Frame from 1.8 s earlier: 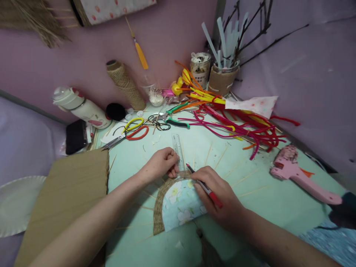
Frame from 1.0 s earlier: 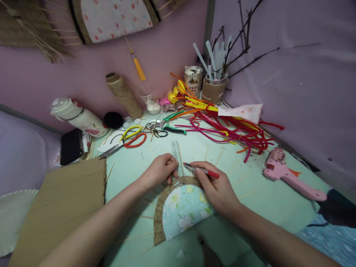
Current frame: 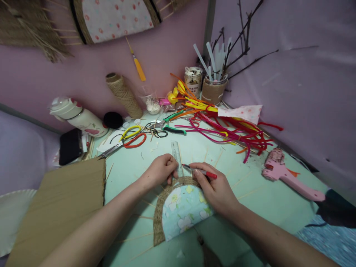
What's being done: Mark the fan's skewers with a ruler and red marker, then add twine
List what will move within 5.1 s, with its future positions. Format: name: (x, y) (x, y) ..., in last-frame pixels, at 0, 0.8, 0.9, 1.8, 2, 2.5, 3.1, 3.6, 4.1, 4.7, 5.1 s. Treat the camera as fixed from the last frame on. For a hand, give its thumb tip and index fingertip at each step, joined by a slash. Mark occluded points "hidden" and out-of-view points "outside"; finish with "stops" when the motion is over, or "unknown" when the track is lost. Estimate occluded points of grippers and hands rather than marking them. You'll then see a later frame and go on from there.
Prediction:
clear plastic ruler: (177, 161) (177, 161) (177, 161) (176, 160) (182, 159) (188, 159) stops
red marker: (201, 171) (201, 171) (201, 171) (210, 170) (222, 183) (225, 193) (225, 192) (224, 192) (216, 176) (214, 174) (213, 174)
left hand: (179, 163)/(177, 168) (180, 163)/(177, 168) (180, 163)/(177, 168) (179, 159)/(175, 166) (185, 158)/(180, 164) (189, 161)/(186, 166) stops
right hand: (196, 170)/(189, 168) (196, 170)/(189, 167) (196, 170)/(189, 168) (206, 169)/(198, 165) (217, 180)/(208, 176) (220, 191)/(210, 186) (219, 192)/(210, 187) (219, 191)/(210, 186) (212, 174)/(204, 169) stops

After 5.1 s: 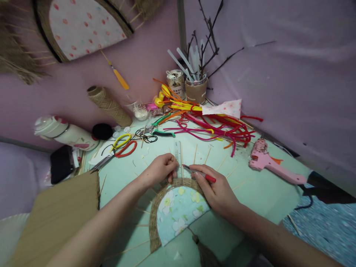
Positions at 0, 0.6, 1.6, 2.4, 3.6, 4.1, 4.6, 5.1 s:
clear plastic ruler: (179, 159) (178, 160) (178, 160) (178, 160) (178, 160) (178, 159) (172, 159) (186, 158)
red marker: (200, 174) (200, 174) (200, 174) (200, 174) (201, 173) (201, 174) (214, 174) (237, 207)
left hand: (179, 164)/(178, 167) (180, 163)/(177, 167) (180, 163)/(177, 167) (179, 163)/(177, 168) (180, 164)/(178, 168) (180, 163)/(177, 168) (171, 155)/(168, 161) (187, 159)/(183, 164)
right hand: (196, 173)/(190, 169) (197, 174)/(190, 169) (197, 174)/(190, 169) (197, 173)/(190, 169) (198, 173)/(190, 169) (197, 174)/(190, 169) (211, 173)/(201, 167) (223, 202)/(216, 196)

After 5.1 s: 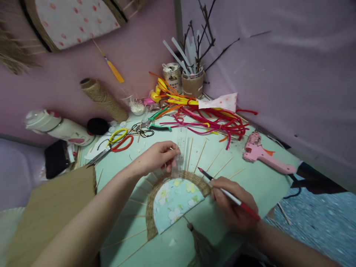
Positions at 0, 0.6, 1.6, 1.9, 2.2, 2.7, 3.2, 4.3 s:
clear plastic ruler: (181, 150) (189, 153) (189, 152) stops
red marker: (229, 194) (218, 192) (214, 190) (214, 190) (214, 188) (212, 171) stops
left hand: (183, 151)/(178, 156) (189, 156)/(185, 160) (190, 156)/(184, 160) (189, 155)/(185, 160) stops
right hand: (216, 191)/(209, 184) (210, 191)/(202, 188) (205, 190)/(198, 188) (206, 189)/(198, 187) (207, 188)/(200, 187) (207, 167)/(197, 164) stops

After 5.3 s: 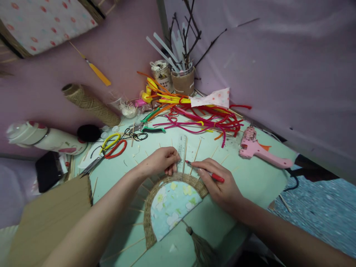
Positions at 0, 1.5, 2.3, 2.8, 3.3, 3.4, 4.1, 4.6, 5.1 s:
clear plastic ruler: (181, 154) (182, 154) (182, 154) (182, 154) (182, 153) (182, 153) (181, 154) (190, 157) (181, 154)
red marker: (205, 171) (204, 171) (205, 170) (205, 170) (204, 170) (204, 170) (215, 174) (229, 200) (199, 188)
right hand: (201, 170)/(191, 166) (200, 169)/(191, 166) (200, 168)/(192, 166) (199, 168)/(191, 165) (199, 169)/(191, 165) (199, 168)/(191, 165) (211, 171)/(201, 166) (220, 208)/(208, 191) (194, 195)/(187, 190)

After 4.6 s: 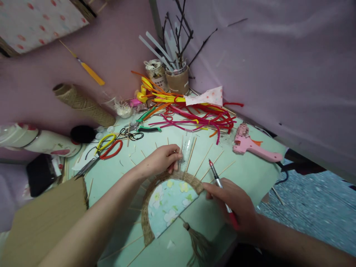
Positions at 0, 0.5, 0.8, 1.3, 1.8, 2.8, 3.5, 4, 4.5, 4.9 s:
clear plastic ruler: (186, 154) (177, 152) (172, 150) (174, 152) stops
red marker: (223, 194) (195, 184) (192, 182) (205, 175) (201, 163) (197, 155) stops
blue floral fan with skewers and twine: (168, 203) (163, 203) stops
left hand: (184, 156)/(179, 160) (176, 156)/(173, 161) (171, 151)/(167, 157) (174, 153)/(168, 158) (175, 152)/(170, 159) stops
right hand: (215, 202)/(203, 187) (190, 191)/(183, 187) (187, 190)/(181, 188) (196, 176)/(186, 167) (194, 162)/(186, 160) (189, 152)/(185, 152) (188, 154)/(185, 157) stops

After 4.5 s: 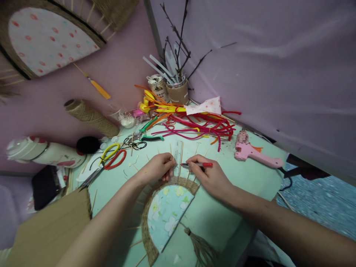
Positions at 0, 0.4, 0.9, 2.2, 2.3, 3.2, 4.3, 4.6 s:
clear plastic ruler: (178, 159) (178, 159) (178, 159) (178, 159) (178, 159) (177, 159) (187, 159) (188, 158)
red marker: (197, 165) (198, 164) (198, 164) (198, 165) (198, 165) (205, 168) (215, 183) (217, 179)
left hand: (178, 161)/(175, 167) (178, 161)/(175, 167) (178, 162)/(175, 167) (177, 161)/(174, 167) (177, 161)/(174, 167) (178, 161)/(174, 168) (185, 161)/(181, 168) (186, 161)/(181, 168)
right hand: (191, 163)/(187, 166) (191, 162)/(187, 165) (192, 163)/(188, 165) (192, 163)/(188, 166) (191, 164)/(187, 166) (197, 165)/(193, 167) (207, 180)/(201, 182) (208, 176)/(202, 178)

